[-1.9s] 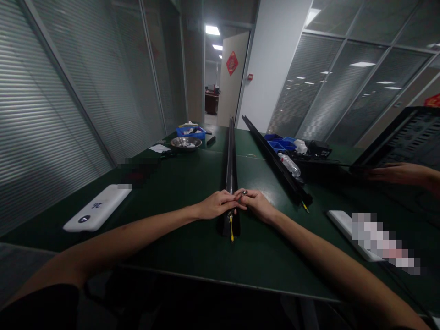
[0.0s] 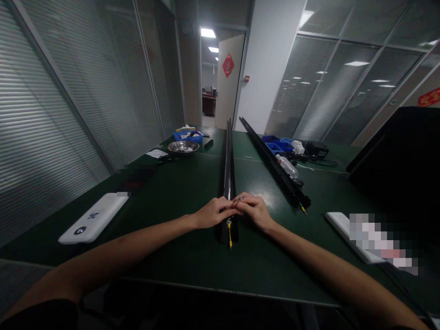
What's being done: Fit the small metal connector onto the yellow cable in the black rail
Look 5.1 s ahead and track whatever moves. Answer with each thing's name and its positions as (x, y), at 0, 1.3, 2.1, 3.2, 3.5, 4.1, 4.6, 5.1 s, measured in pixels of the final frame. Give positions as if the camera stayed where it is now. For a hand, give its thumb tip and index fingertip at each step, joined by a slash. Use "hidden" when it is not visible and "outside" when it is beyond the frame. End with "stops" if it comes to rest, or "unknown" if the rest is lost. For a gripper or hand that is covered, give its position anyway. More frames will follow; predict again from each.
left hand: (237, 213)/(242, 214) (234, 214)/(235, 214) (233, 215)/(232, 215) (234, 218)/(235, 218) stops
right hand: (237, 205)/(234, 207) (238, 207)/(235, 211) (235, 208)/(232, 212) (235, 209)/(232, 215) stops

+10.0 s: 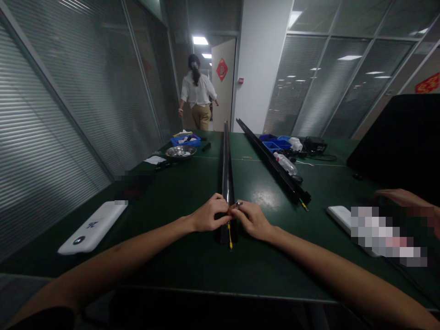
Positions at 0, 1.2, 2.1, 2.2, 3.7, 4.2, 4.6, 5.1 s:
left hand: (231, 219)/(233, 221) (232, 219)/(233, 221) (231, 219)/(234, 221) (231, 219)/(234, 221) (231, 219)/(235, 220) (231, 218)/(234, 220) (221, 190)/(227, 199) (216, 192)/(225, 187)

